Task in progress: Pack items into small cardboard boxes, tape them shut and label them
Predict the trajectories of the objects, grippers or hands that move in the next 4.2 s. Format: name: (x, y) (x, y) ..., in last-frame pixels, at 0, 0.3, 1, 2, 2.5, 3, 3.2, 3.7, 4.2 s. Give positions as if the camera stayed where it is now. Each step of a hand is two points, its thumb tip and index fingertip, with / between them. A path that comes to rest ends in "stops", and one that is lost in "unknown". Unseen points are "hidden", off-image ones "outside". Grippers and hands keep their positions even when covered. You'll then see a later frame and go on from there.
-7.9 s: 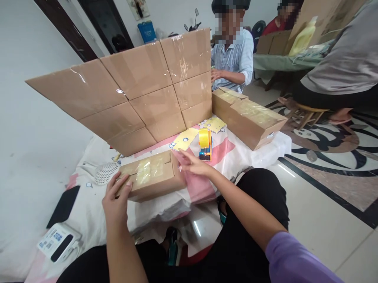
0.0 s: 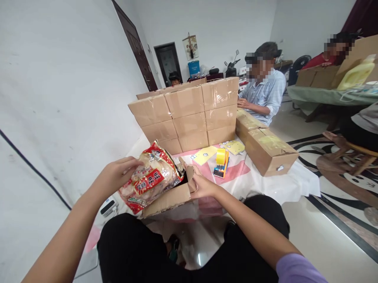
small cardboard box: (168, 194) (166, 194) (167, 190) (174, 186) (173, 186) (167, 187) (166, 187) (170, 186) (169, 183)
red snack bag: (151, 178) (150, 167) (156, 163) (176, 177) (159, 178) (159, 178) (159, 178) (158, 175) hidden
left hand: (136, 167)/(142, 167) (141, 162)/(149, 161) (156, 163)/(163, 161) (169, 179)/(170, 183) (156, 180)/(162, 173) (146, 178)/(147, 176) (142, 178)/(144, 177) (143, 193)/(151, 193) (156, 204)/(156, 190)
right hand: (187, 199)/(181, 167) (187, 199)/(182, 167) (187, 199)/(184, 170) (191, 185)/(188, 163) (194, 168)/(191, 161) (194, 186)/(186, 173) (192, 182)/(184, 171) (190, 170)/(182, 168) unknown

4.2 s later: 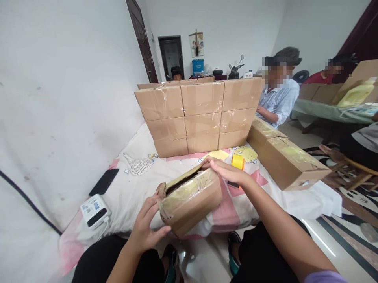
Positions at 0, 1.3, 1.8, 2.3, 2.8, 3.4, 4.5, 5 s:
small cardboard box: (190, 199) (193, 197) (195, 198) (182, 184) (179, 178) (173, 177) stops
tape dispenser with yellow tape: (237, 167) (237, 167) (237, 167) (233, 168) (232, 170) (220, 186) (227, 181) (233, 183)
strip of clear tape: hidden hidden hidden hidden hidden hidden (225, 222) (209, 213)
left hand: (169, 224)/(169, 205) (169, 199)/(175, 191) (187, 208)/(188, 191) (186, 192)/(186, 179) (183, 179)/(186, 171) (220, 202)/(220, 203) (225, 210)/(221, 214) (212, 210)/(212, 206)

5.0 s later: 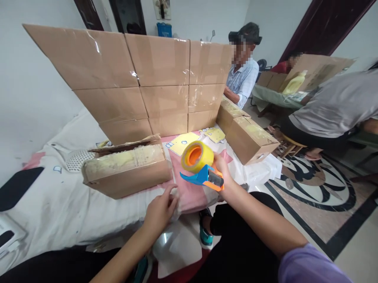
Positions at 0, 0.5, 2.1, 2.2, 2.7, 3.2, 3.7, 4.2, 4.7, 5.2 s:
small cardboard box: (127, 167) (127, 167) (127, 167) (127, 167) (127, 167) (127, 167) (127, 167) (127, 167) (134, 164) (126, 172)
tape dispenser with yellow tape: (201, 165) (198, 157) hidden (205, 156) (205, 158) (205, 164) (210, 154) stops
strip of clear tape: (176, 201) (168, 188) (164, 191) (164, 190) (168, 191) (185, 144) (182, 164) (176, 159) (165, 159) (138, 153)
left hand: (179, 198)/(180, 193) (168, 185)/(163, 178) (162, 186)/(162, 177) (163, 187)/(163, 178) (171, 185)/(169, 177) (184, 140)/(183, 138) (182, 156)/(172, 146) (146, 169)/(132, 155) (133, 169)/(129, 154) (123, 182)/(132, 164)
right hand: (211, 145)/(208, 153) (199, 147)/(197, 148) unknown

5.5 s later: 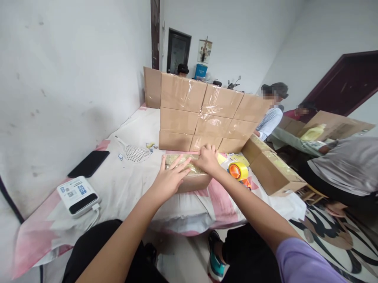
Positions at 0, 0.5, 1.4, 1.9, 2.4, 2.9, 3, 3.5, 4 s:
small blue and white label: hidden (221, 160) (217, 186) (216, 192) (232, 173) (249, 169) (247, 170) (212, 175) (205, 179)
small label backing paper: hidden hidden (216, 187) (214, 192) (217, 195) hidden hidden hidden hidden
left hand: (179, 177)/(192, 171) (191, 175)/(194, 166) (212, 197)/(216, 191) (208, 196)/(213, 198) (213, 198)/(215, 197) unknown
right hand: (193, 158)/(198, 156) (220, 157)/(220, 157) (223, 189)/(223, 188) (216, 197)/(218, 193) (233, 174)/(234, 175) (250, 170)/(250, 171) (248, 170)/(247, 171) (217, 176)/(217, 176) (206, 181)/(204, 174)

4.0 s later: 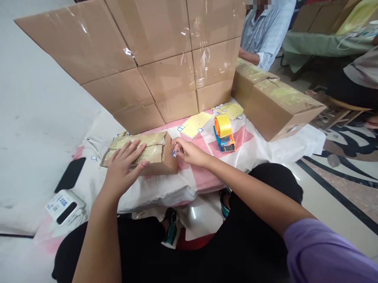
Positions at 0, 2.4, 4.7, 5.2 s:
small cardboard box: (142, 154) hidden (281, 117) (281, 117)
small blue and white label: (175, 153) hidden (291, 143) hidden
left hand: (145, 158)/(146, 144) (115, 164)/(113, 164) unknown

